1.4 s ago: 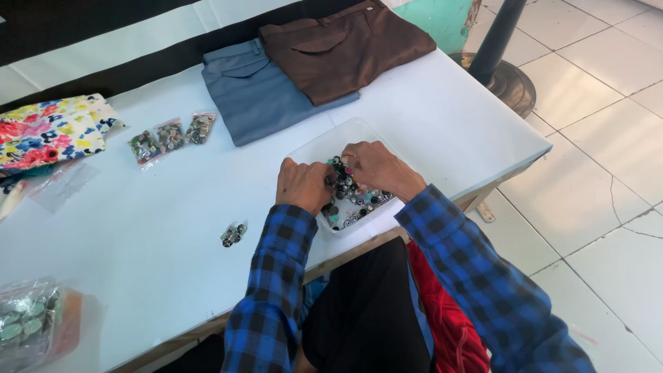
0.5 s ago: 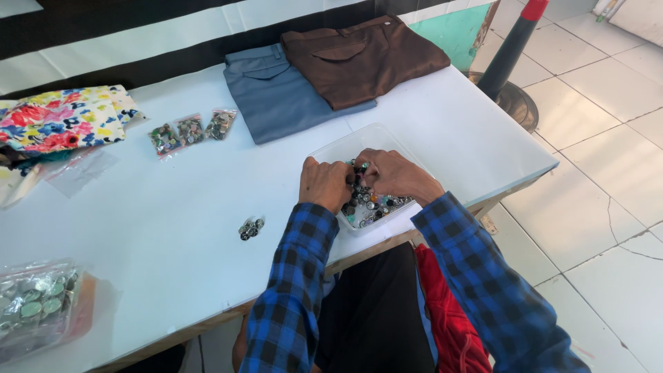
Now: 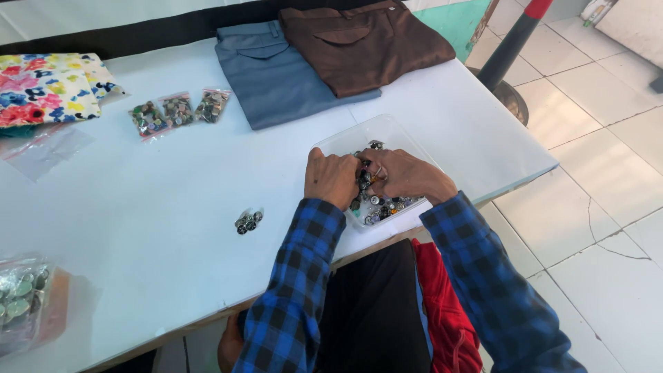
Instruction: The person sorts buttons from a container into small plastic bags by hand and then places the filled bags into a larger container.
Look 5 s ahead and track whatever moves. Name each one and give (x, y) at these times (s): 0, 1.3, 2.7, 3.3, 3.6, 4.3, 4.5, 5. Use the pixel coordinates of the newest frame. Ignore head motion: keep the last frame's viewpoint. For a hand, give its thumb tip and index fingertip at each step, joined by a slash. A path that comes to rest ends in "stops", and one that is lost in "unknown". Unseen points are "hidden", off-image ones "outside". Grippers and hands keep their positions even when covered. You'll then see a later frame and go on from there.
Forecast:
left hand: (350, 177)/(348, 183) (355, 192)/(349, 195) (340, 184)/(353, 158) (340, 181)/(355, 156) (338, 177)/(356, 149) (337, 178)/(354, 148) (345, 176)/(355, 155) (360, 171)/(359, 151)
right hand: (371, 192)/(360, 170) (376, 185)/(366, 172) (391, 190)/(380, 197) (379, 175)/(351, 182) (364, 204)/(347, 197) (382, 175)/(373, 179) (384, 167)/(374, 169) (386, 164)/(369, 162)

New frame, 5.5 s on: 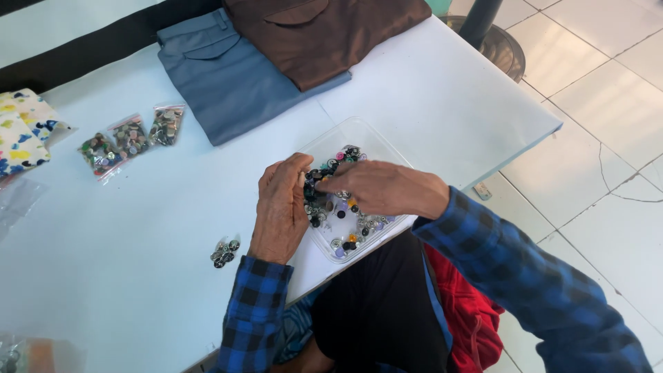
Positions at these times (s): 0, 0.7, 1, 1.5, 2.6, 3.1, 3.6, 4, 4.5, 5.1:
left hand: (301, 175)/(310, 155) (296, 177)/(311, 158) (294, 180)/(310, 161) (292, 183)/(306, 161) (289, 191)/(305, 169) (289, 190)/(307, 168) (292, 188)/(310, 166) (326, 188)/(318, 168) (322, 188)/(323, 182) (320, 187)/(317, 187)
right hand: (352, 189)/(319, 198) (377, 206)/(352, 231) (357, 201)/(322, 208) (327, 215)/(319, 216) (322, 210)/(318, 209) (325, 207)/(331, 207) (330, 198)/(327, 205) (328, 177)/(318, 170) (369, 186)/(363, 184) (379, 178)/(371, 180)

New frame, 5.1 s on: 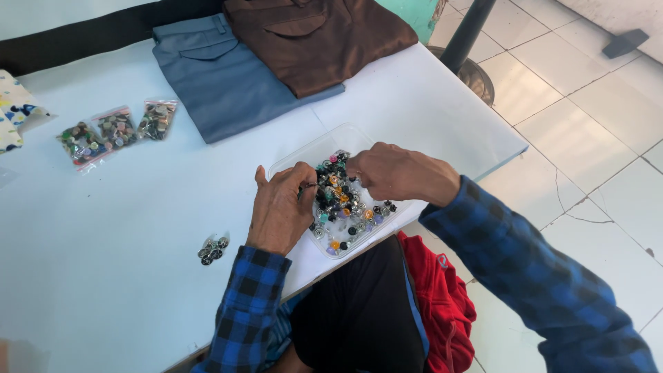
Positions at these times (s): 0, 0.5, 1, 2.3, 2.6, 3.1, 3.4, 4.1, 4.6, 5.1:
small metal button: (310, 184) (314, 186) (318, 187) hidden hidden (225, 233) (175, 279) (201, 273) hidden hidden
small metal button: hidden hidden hidden hidden hidden (269, 205) (179, 285) (210, 273) hidden hidden
left hand: (315, 189)/(313, 188) (319, 197)/(315, 196) (322, 191)/(321, 186) (323, 192)/(323, 188) (323, 190)/(327, 187) (231, 234)/(223, 234) (185, 282)/(174, 280) (207, 280)/(201, 274) (205, 281)/(193, 272) (209, 280)/(184, 260)
right hand: (372, 182)/(363, 184) (360, 196)/(361, 208) (369, 186)/(363, 192) (358, 200)/(358, 199) (358, 196)/(353, 201) (285, 208)/(264, 198) (193, 283)/(178, 280) (218, 277)/(204, 266) (221, 271)/(218, 249) (212, 274)/(205, 246)

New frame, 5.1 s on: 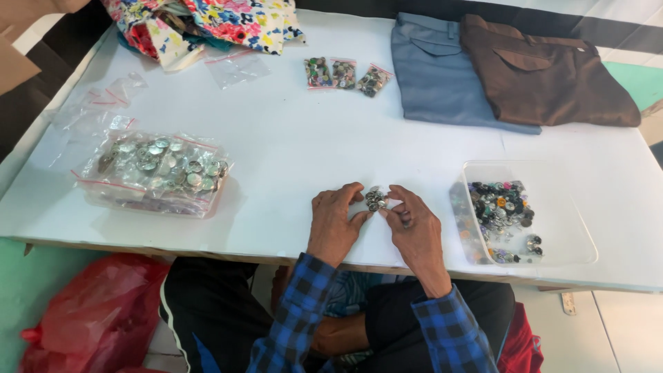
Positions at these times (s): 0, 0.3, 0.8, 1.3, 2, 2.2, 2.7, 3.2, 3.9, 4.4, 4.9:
small clear zip bag: (239, 69) (239, 69) (239, 69) (239, 69) (257, 84) (272, 96) (285, 127) (327, 133) (338, 139) (350, 153) (356, 167)
left hand: (368, 215)/(362, 190) (369, 216)/(363, 190) (324, 183)/(322, 165) (296, 164)/(273, 132) (295, 165)/(275, 135) (283, 162)/(282, 146) (278, 142)/(261, 126) (320, 142)/(310, 137) (337, 151)/(333, 147) (354, 167)/(356, 172) (344, 166)/(345, 181)
right hand: (385, 211)/(391, 188) (380, 211)/(388, 185) (353, 192)/(367, 164) (241, 102)/(239, 77) (258, 119)/(249, 73) (282, 127)/(271, 92) (298, 135)/(286, 123) (370, 116)/(359, 99) (386, 129)/(392, 111) (375, 159)/(369, 131) (381, 178)/(369, 175)

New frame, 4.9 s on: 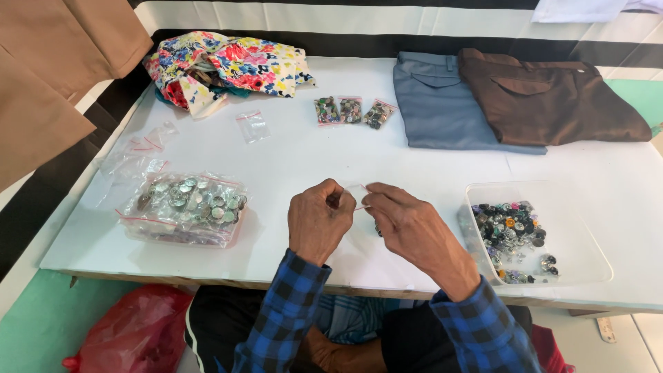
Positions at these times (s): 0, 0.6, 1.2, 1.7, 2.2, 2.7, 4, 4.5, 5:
small clear zip bag: (356, 197) (373, 213) (350, 216) (354, 217) (354, 213) (351, 219) (355, 221) (342, 219) (352, 218)
small bunch of metal buttons: (379, 228) (379, 228) (379, 228) (379, 228) (379, 228) (379, 228) (371, 219) (340, 231) (349, 231)
left hand: (343, 196)/(345, 210) (364, 219)/(367, 223) (339, 216)/(346, 217) (343, 220)/(347, 221) (348, 215)/(347, 217) (352, 220)/(350, 217) (349, 223)/(350, 219) (335, 220)/(335, 220) (343, 220)/(343, 220)
right hand: (375, 206)/(365, 203) (387, 215)/(381, 220) (403, 226)/(397, 216) (406, 233)/(400, 233) (398, 214)/(390, 207) (368, 202)/(356, 199) (376, 215)/(367, 201) (388, 217)/(373, 202) (398, 225)/(390, 215)

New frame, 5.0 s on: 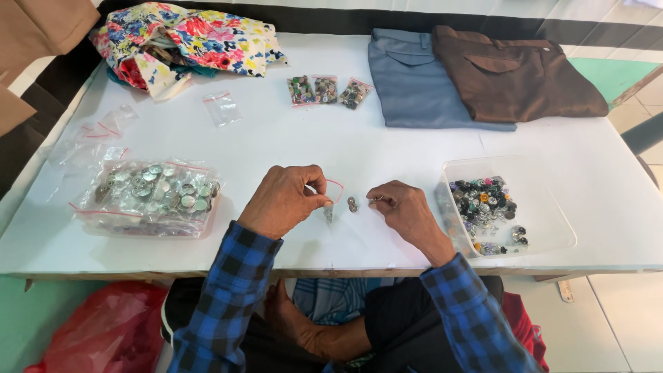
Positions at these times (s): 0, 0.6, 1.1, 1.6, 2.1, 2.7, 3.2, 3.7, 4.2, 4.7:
small clear zip bag: (330, 199) (331, 199) (319, 199) (323, 202) (327, 197) (309, 182) (303, 164) (310, 162) (306, 166) (190, 190)
small bunch of metal buttons: (328, 212) (329, 213) (319, 213) (323, 213) (327, 209) (317, 194) (320, 164) (323, 159) (319, 165) (206, 180)
left hand: (322, 201)/(322, 201) (327, 198)/(328, 195) (311, 198)/(313, 198) (317, 199)/(317, 195) (328, 185)/(319, 177) (306, 159)/(299, 160) (285, 156)/(273, 151) (291, 158)/(285, 155) (287, 170)/(285, 165) (169, 218)/(160, 221)
right hand: (377, 204)/(368, 194) (343, 186)/(334, 165) (353, 207)/(342, 199) (327, 187)/(317, 173) (334, 193)/(327, 150) (312, 175)/(313, 153) (312, 176)/(318, 150) (319, 171)/(327, 149) (325, 170)/(328, 155) (217, 165)/(220, 151)

